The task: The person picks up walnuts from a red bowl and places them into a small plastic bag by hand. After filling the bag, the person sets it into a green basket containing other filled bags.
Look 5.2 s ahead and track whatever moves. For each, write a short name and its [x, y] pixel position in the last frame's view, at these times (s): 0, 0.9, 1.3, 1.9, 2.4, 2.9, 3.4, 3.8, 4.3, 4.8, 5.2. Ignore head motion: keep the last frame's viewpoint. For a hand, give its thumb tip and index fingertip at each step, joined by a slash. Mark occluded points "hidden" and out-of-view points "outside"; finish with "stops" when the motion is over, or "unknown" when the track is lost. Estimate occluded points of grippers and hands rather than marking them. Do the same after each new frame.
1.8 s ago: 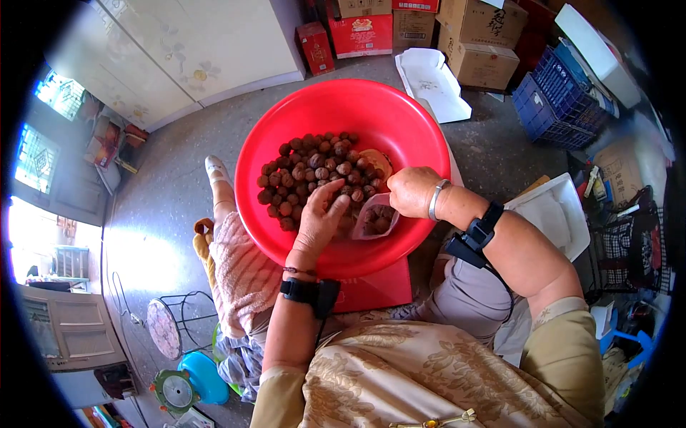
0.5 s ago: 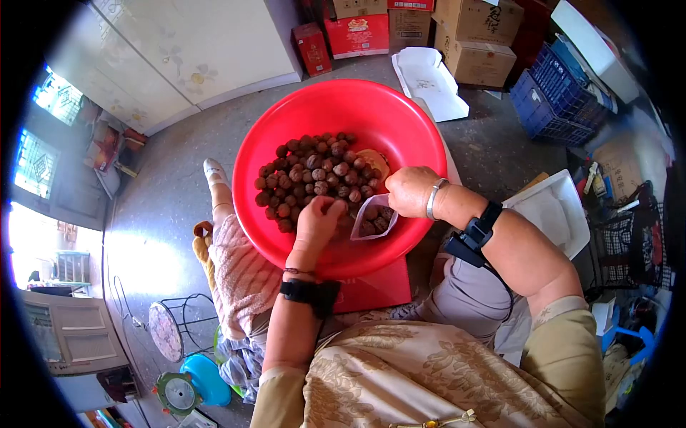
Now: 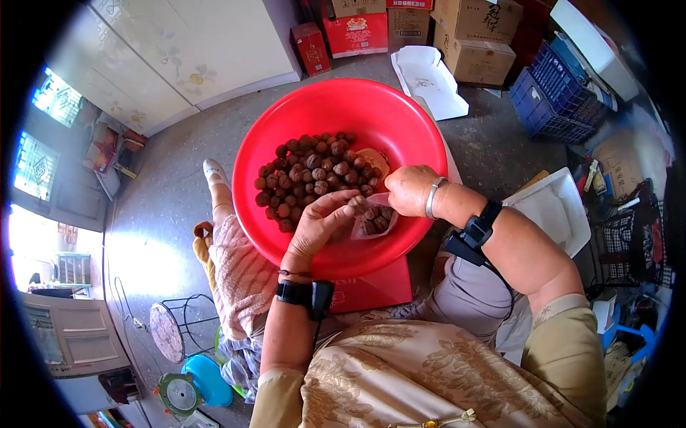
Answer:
left hand: [349, 201]/[354, 189] [342, 234]/[338, 234] [347, 239]/[346, 236] [336, 240]/[341, 238] [337, 196]/[333, 194] [350, 203]/[351, 185] [346, 216]/[346, 207] [351, 238]/[354, 238] [344, 211]/[338, 211] [351, 200]/[355, 194] [354, 206]/[352, 190]

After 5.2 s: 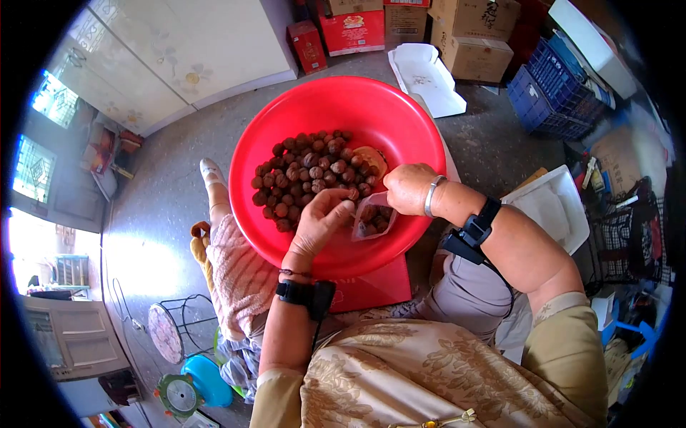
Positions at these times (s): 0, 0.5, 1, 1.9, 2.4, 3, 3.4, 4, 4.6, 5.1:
small plastic bag of walnuts: [374, 217] [369, 211] [364, 216] [179, 340] [202, 409] [254, 374] [250, 373] [235, 371] [238, 371] [231, 360]
left hand: [352, 204]/[351, 188] [351, 216]/[355, 210] [351, 213]/[349, 199] [154, 345]/[155, 341] [191, 415]/[195, 413] [254, 384]/[261, 386] [251, 384]/[255, 385] [237, 383]/[238, 382] [241, 388]/[240, 390] [237, 359]/[217, 362]
right hand: [394, 191]/[399, 192] [387, 188]/[390, 181] [381, 190]/[380, 192] [378, 176]/[387, 173] [394, 176]/[401, 172] [397, 176]/[403, 173] [397, 178]/[401, 174] [395, 180]/[400, 177] stops

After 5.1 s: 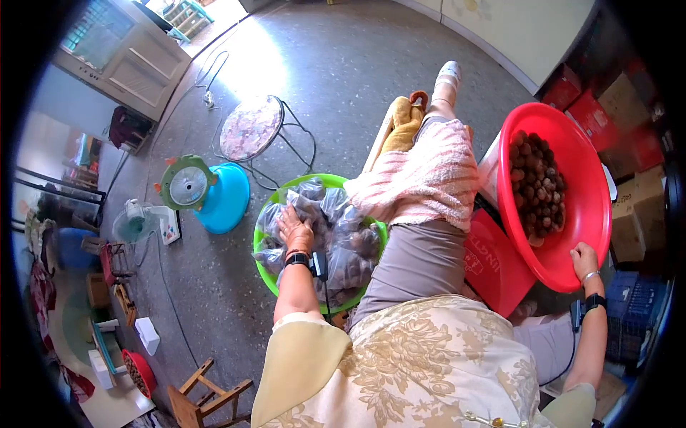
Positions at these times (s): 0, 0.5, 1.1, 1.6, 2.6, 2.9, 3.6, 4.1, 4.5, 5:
small translucent plastic bag: hidden hidden hidden hidden hidden hidden [641, 307] [595, 245] [581, 238] [575, 251]
left hand: [311, 218]/[288, 200] [315, 219]/[294, 201] [326, 193]/[311, 172] [481, 176]/[479, 152] [485, 192]/[484, 176] [483, 192]/[483, 176] [509, 189]/[519, 176] [596, 238]/[589, 241] [580, 231]/[577, 225] [562, 230]/[558, 226]
right hand: [574, 249]/[578, 250] [574, 250]/[578, 251] [619, 256]/[620, 261] [598, 359]/[596, 364] [572, 353]/[569, 356] [577, 354]/[575, 358] [643, 309]/[639, 312] [601, 250]/[598, 252] [594, 243]/[592, 242] [591, 247]/[587, 254]

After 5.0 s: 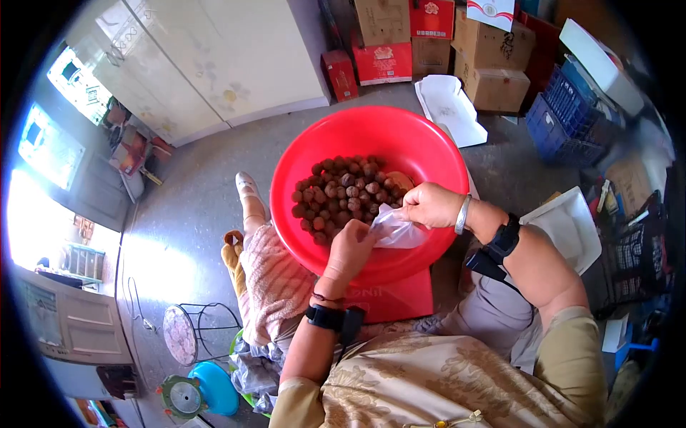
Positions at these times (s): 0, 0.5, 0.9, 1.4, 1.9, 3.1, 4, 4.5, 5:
small translucent plastic bag: [397, 229] [405, 232] [405, 233] [407, 232] [410, 227] [409, 216] [405, 221] [401, 220] [398, 216]
brown walnut: hidden hidden hidden hidden hidden hidden hidden [365, 215] [384, 212]
left hand: [371, 228]/[365, 228] [346, 232]/[346, 224] [344, 228]/[344, 219] [387, 228]/[378, 214] [401, 229]/[401, 211] [366, 209]/[367, 202] [371, 248]/[383, 238] [370, 214]/[364, 212] [384, 211]/[379, 205]
right hand: [399, 213]/[409, 218] [404, 216]/[416, 215] [398, 218]/[414, 216] [402, 212]/[414, 217] [411, 207]/[421, 211] [423, 208]/[429, 206] [415, 212]/[423, 211] [411, 209]/[421, 211] [415, 217]/[409, 214]

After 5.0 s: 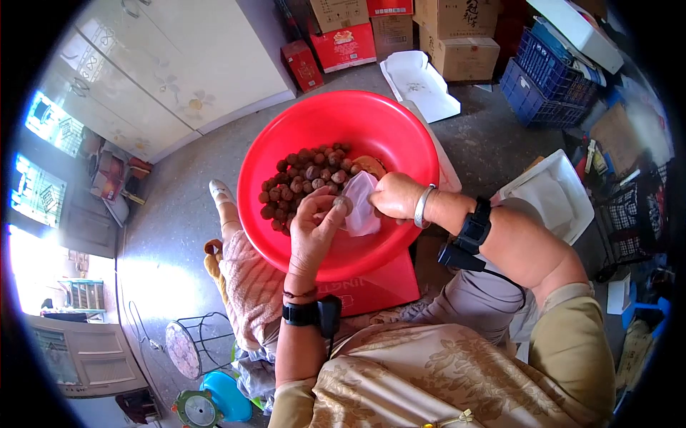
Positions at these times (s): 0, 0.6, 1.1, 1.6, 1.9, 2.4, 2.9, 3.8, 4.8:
small translucent plastic bag: [360, 205] [362, 209] [355, 215] [357, 224] stops
brown walnut: [342, 204] [351, 214] [340, 210] [344, 216] [351, 219] hidden hidden hidden hidden
left hand: [340, 203]/[337, 198] [354, 215]/[343, 208] [337, 212]/[332, 203] [343, 217]/[335, 205] [349, 223]/[341, 205] [307, 216]/[303, 208] [326, 232]/[326, 225] [339, 241]/[336, 232] [340, 225]/[336, 204]
right hand: [378, 204]/[373, 201] [371, 189]/[372, 179] [366, 191]/[370, 190] [371, 201]/[375, 200] [371, 199]/[375, 200] [378, 194]/[383, 194] [384, 201]/[383, 199] [376, 200]/[378, 198] [372, 201]/[371, 197]

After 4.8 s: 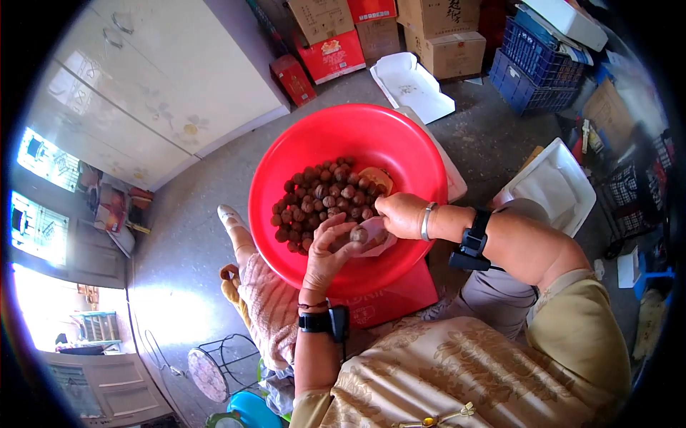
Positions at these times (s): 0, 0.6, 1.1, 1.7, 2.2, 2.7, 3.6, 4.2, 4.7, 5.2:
left hand: [358, 243]/[352, 223] [346, 246]/[342, 239] [337, 253]/[336, 250] [335, 233]/[330, 231] [323, 224]/[322, 220] [337, 224]/[333, 218] [358, 255]/[359, 250] [333, 225]/[332, 219] [337, 232]/[333, 219] [316, 231]/[307, 218]

